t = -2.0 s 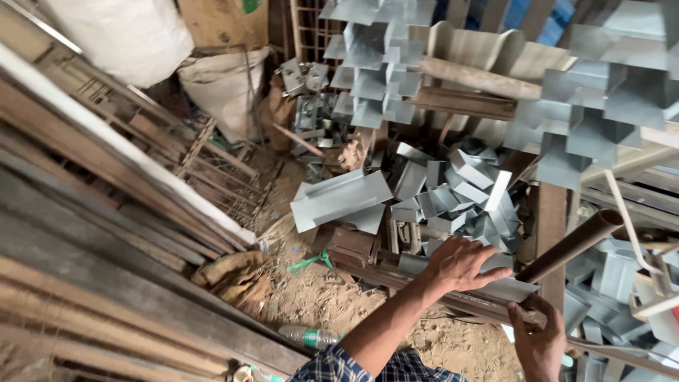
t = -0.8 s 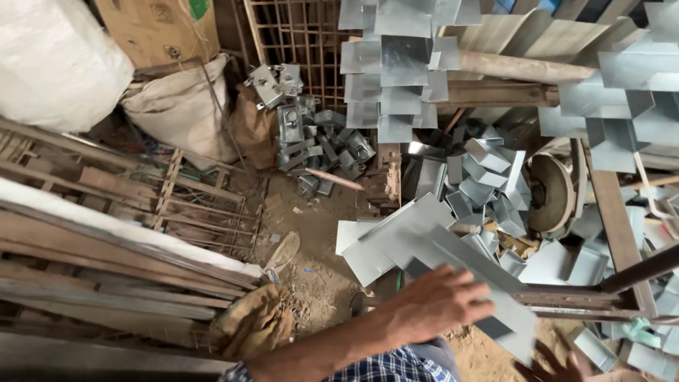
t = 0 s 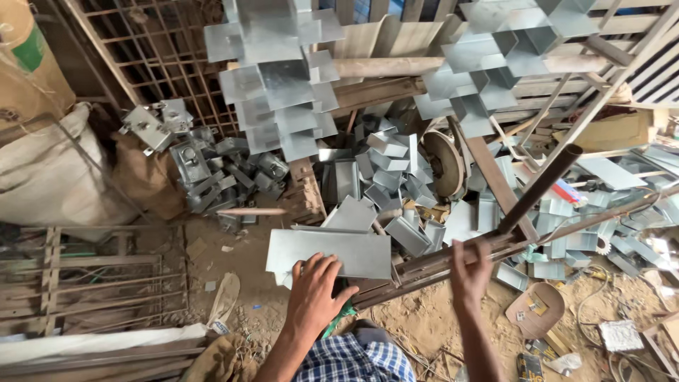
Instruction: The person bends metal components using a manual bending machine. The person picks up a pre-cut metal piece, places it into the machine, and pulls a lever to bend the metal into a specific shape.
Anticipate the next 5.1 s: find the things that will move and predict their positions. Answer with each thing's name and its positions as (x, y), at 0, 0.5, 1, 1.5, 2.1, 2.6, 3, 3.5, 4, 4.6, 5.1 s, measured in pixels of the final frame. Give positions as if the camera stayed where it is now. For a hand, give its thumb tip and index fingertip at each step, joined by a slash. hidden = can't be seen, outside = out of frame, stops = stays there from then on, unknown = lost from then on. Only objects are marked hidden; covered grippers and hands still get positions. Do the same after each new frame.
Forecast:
rusty steel pipe: (539, 191) (551, 175) (518, 199) (474, 231) (430, 301) (328, 234) (255, 208) (187, 197) (201, 184) (251, 170) (327, 142)
flanged galvanized metal sheet: (329, 255) (332, 244) (348, 241) (353, 241) (342, 236) (334, 231) stops
left hand: (356, 286)/(336, 262) (359, 254)/(339, 253) (363, 250)/(348, 252) (342, 241)/(334, 234) (318, 252)/(329, 237) (265, 149)/(274, 149) (237, 173)/(257, 175) (235, 174)/(257, 172) (238, 171)/(259, 171) (220, 191)/(225, 189) (345, 141)/(352, 139)
right hand: (452, 242)/(462, 240) (546, 167)/(550, 170) unknown

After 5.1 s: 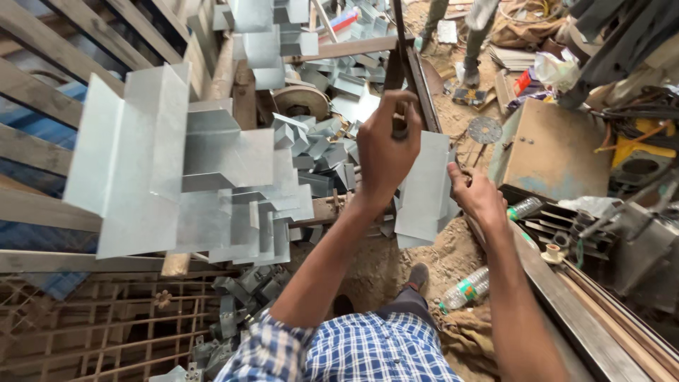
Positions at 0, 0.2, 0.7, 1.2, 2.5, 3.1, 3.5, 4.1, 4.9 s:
rusty steel pipe: (395, 138) (375, 146) (372, 121) (367, 130) (373, 124) (374, 124) (378, 152) (385, 200) (396, 251)
flanged galvanized metal sheet: (424, 186) (427, 188) (421, 271) (380, 276) (375, 260) (375, 260) (370, 254) (347, 269) (347, 269)
left hand: (412, 106)/(409, 100) (402, 69)/(394, 81) (381, 45)/(379, 55) (370, 57)/(367, 68) (379, 47)/(379, 63) (385, 47)/(385, 69) (404, 75)/(393, 107) (415, 174)/(416, 197) (427, 262)/(422, 265)
right hand: (449, 170)/(464, 175) (445, 181)/(458, 176) (448, 281)/(451, 261) (401, 273)/(403, 268) (398, 251)/(396, 250) (398, 251)/(398, 253) (399, 255)/(398, 258) (412, 302)/(417, 291) (392, 246)/(380, 231)

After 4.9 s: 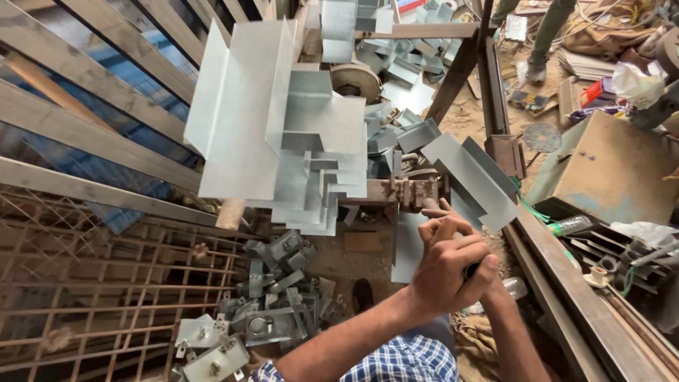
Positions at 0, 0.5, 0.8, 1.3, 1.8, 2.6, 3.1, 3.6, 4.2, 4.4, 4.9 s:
rusty steel pipe: (454, 244) (446, 251) (447, 252) (463, 211) (443, 115) (441, 109) stops
flanged galvanized metal sheet: (407, 246) (407, 246) (407, 246) (414, 261) (424, 246) (451, 271) (443, 275) (423, 256) (419, 252) stops
left hand: (497, 261)/(486, 262) (491, 298)/(477, 297) (497, 297)/(468, 292) (509, 214)/(482, 227) (480, 39)/(474, 64) (468, 33)/(463, 60) (462, 37)/(456, 62) stops
right hand: (446, 239)/(433, 222) (435, 254)/(428, 248) (476, 276)/(451, 269) (441, 274)/(434, 263) (400, 260)/(411, 242) (464, 278)/(458, 275) (460, 273)/(457, 264) (437, 262)/(437, 257) (431, 259)/(429, 251) (429, 262)/(426, 259) (431, 258)/(427, 243)

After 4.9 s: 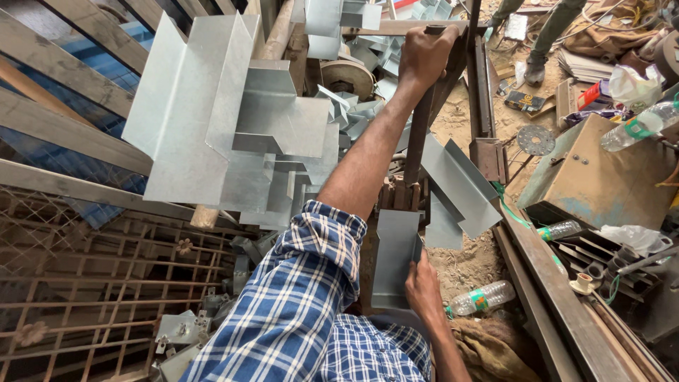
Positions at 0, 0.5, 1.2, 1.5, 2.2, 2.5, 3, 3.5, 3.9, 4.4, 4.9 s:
rusty steel pipe: (422, 108) (422, 107) (422, 108) (421, 108) (424, 108) (425, 112) (425, 137) (431, 154) (416, 260) (415, 258) (431, 196)
flanged galvanized metal sheet: (396, 259) (394, 260) (394, 259) (392, 255) (394, 250) (394, 251) (390, 248) (383, 260) (376, 253) (382, 243) (387, 233)
left hand: (449, 30)/(445, 55) (449, 29)/(444, 56) (450, 27)/(445, 54) (448, 28)/(443, 55) (452, 29)/(447, 54) (455, 33)/(449, 61) (462, 75)/(451, 100) (478, 113)/(464, 132) (455, 289)/(441, 293) (461, 285)/(444, 288) (469, 180)/(453, 200)
right hand: (413, 262)/(411, 246) (412, 264)/(412, 256) (411, 262)/(412, 255) (410, 253)/(411, 249) (415, 242)/(411, 239) (414, 240)/(411, 241) (411, 236)/(413, 243) (408, 253)/(416, 240) (425, 306)/(435, 294) (400, 255)/(389, 229) (392, 272)/(385, 262)

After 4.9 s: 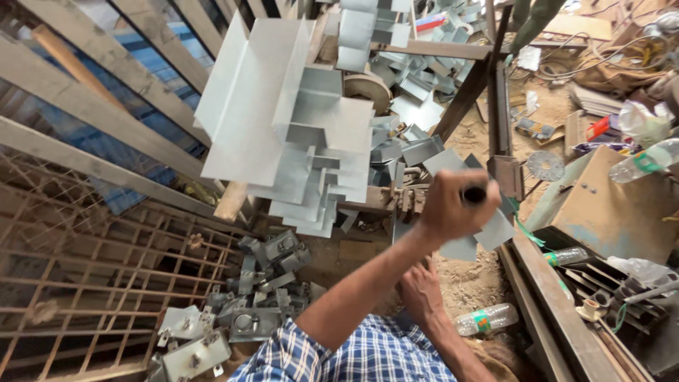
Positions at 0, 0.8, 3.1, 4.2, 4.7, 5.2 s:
rusty steel pipe: (456, 199) (445, 247) (420, 265) (454, 141) (446, 123) (444, 125)
flanged galvanized metal sheet: (407, 236) (504, 284) hidden hidden hidden hidden
flanged galvanized metal sheet: (490, 218) (490, 218) (490, 218) (488, 269) (408, 292) (408, 270)
left hand: (493, 186)/(477, 205) (472, 272)/(451, 278) (436, 298)/(437, 300) (496, 94)/(482, 107) (470, 59)/(469, 74) (464, 60)/(464, 75)
right hand: (403, 279)/(398, 268) (529, 329)/(520, 302) (383, 91)/(379, 80) (499, 292)/(522, 273) (427, 306)/(431, 281) (418, 281)/(423, 259)

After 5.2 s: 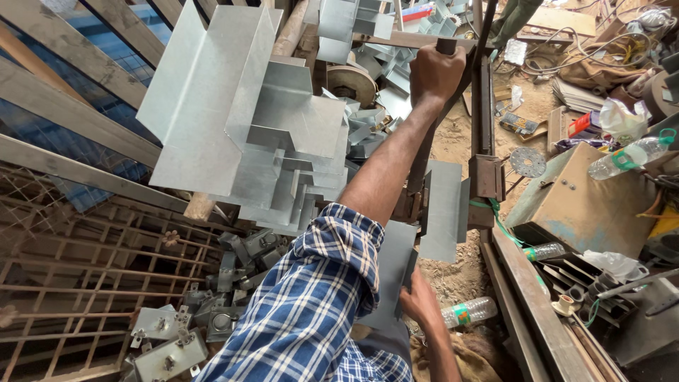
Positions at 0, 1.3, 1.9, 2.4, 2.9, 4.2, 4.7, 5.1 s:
rusty steel pipe: (430, 122) (431, 121) (430, 126) (434, 167) (431, 167) (403, 266) (420, 265) (416, 264)
flanged galvanized metal sheet: (389, 274) (395, 266) (392, 266) (386, 260) (377, 267) stops
left hand: (453, 52)/(452, 68) (456, 54)/(455, 71) (457, 59)/(455, 76) (483, 123)/(466, 143) (481, 129)/(452, 164) (451, 298)/(439, 245) (455, 303)/(448, 293) (462, 294)/(434, 296)
right hand: (399, 285)/(405, 261) (410, 268)/(410, 246) (409, 266)/(411, 247) (404, 258)/(410, 248) (415, 288)/(419, 274) (363, 281)/(381, 214) (441, 283)/(430, 229) (422, 284)/(426, 274)

